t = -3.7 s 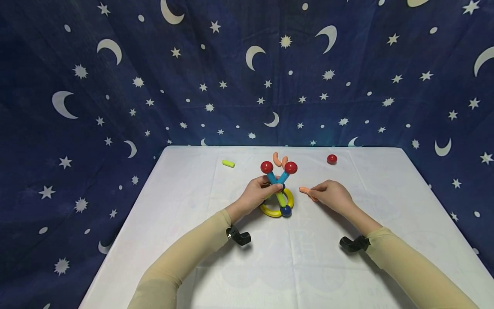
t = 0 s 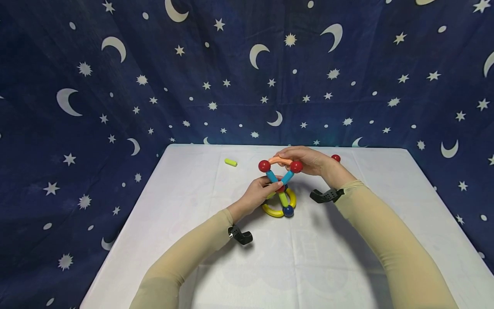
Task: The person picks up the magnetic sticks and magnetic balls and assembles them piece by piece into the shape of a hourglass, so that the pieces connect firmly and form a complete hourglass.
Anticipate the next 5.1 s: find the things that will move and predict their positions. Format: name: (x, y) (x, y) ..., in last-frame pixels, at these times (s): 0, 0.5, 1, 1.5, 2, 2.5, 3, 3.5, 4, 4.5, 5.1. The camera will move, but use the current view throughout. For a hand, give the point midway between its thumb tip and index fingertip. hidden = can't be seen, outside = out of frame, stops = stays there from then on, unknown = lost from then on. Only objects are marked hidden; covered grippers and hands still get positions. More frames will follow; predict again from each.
multicolored magnetic stick and ball structure: (281, 188) (281, 188) (281, 188) (279, 188) (279, 188) (271, 184) (275, 185) stops
curved peach magnetic stick: (280, 160) (281, 159) (281, 159) (280, 159) (281, 159) (287, 163) (296, 167) stops
left hand: (285, 182) (285, 183) (284, 184) (272, 212) (274, 215) (259, 202) (263, 197) (265, 198) (261, 192) (243, 170) (232, 162)
right hand: (279, 156) (279, 156) (280, 157) (280, 156) (281, 157) (289, 164) (297, 170) (299, 167) stops

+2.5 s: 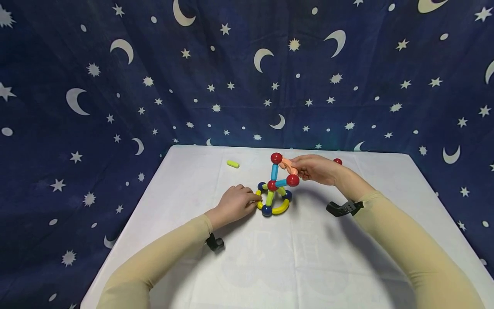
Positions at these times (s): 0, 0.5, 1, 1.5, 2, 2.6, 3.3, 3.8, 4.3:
curved peach magnetic stick: (289, 166) (298, 170) stops
short lime green magnetic stick: (233, 164) (233, 164) (233, 164) (233, 164) (234, 164) (234, 164) (235, 166) (236, 165) (244, 163)
left hand: (261, 203) (265, 199) (267, 199) (263, 194) (245, 171) (234, 164) (233, 167) (237, 166) (245, 166)
right hand: (291, 166) (299, 173) stops

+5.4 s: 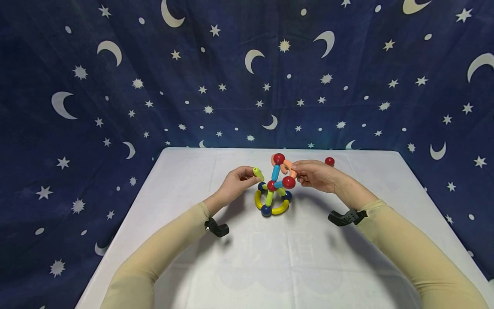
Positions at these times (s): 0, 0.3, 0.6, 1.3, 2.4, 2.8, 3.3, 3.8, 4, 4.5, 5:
short lime green magnetic stick: (259, 174) (263, 177) (266, 178) (267, 179) (268, 180) (267, 181) (271, 183) (280, 187) stops
left hand: (261, 177) (265, 180) (268, 181) (270, 182) (264, 185) (263, 186) (260, 194) (263, 197) (258, 172) (278, 157) (282, 161)
right hand: (291, 169) (291, 170) (291, 169) (293, 169) (293, 169) (292, 169) (287, 161) (285, 160) (284, 159) (288, 153) (297, 154)

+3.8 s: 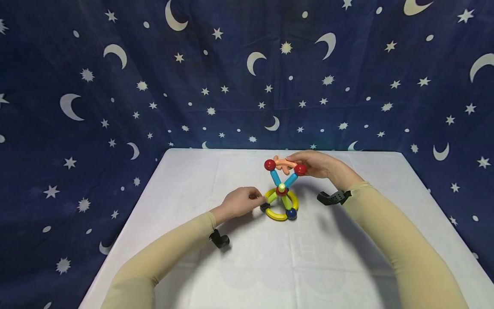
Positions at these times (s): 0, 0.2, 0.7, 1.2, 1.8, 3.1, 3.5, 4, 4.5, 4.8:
curved peach magnetic stick: (286, 162) (286, 162) (285, 162) (287, 162) (286, 162) (268, 168) stops
short lime green magnetic stick: (282, 187) (282, 188) (282, 188) (282, 188) (282, 188) (292, 181) stops
left hand: (265, 198) (260, 173) (279, 158) (284, 161) (283, 162) (268, 176) (268, 175) (268, 174) stops
right hand: (286, 161) (286, 160) (290, 154) (299, 155) (299, 210) (297, 191) (292, 188) (311, 174) (339, 160) (338, 161)

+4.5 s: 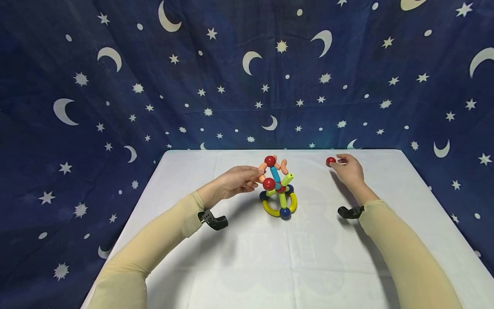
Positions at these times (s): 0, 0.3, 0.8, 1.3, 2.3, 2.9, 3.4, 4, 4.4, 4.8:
red magnetic ball: (330, 161) (330, 161) (331, 161) (329, 163) (295, 171) (289, 170) stops
right hand: (338, 159) (337, 160) (335, 162) (333, 163) (299, 172) (292, 172) (292, 171) (293, 172) (300, 160) (297, 165)

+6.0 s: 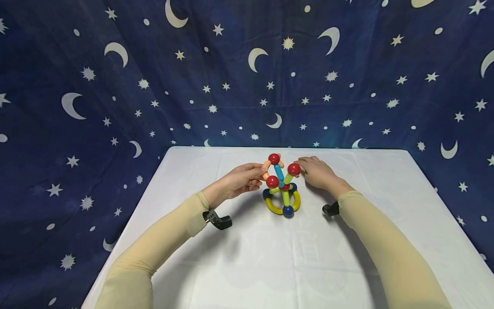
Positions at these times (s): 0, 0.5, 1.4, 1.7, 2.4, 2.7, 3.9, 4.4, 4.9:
curved peach magnetic stick: (298, 173) (312, 178) (309, 176) (302, 158) (290, 157) (291, 158) (291, 159) stops
right hand: (302, 168) (316, 181) (312, 177) (304, 159) (293, 157) stops

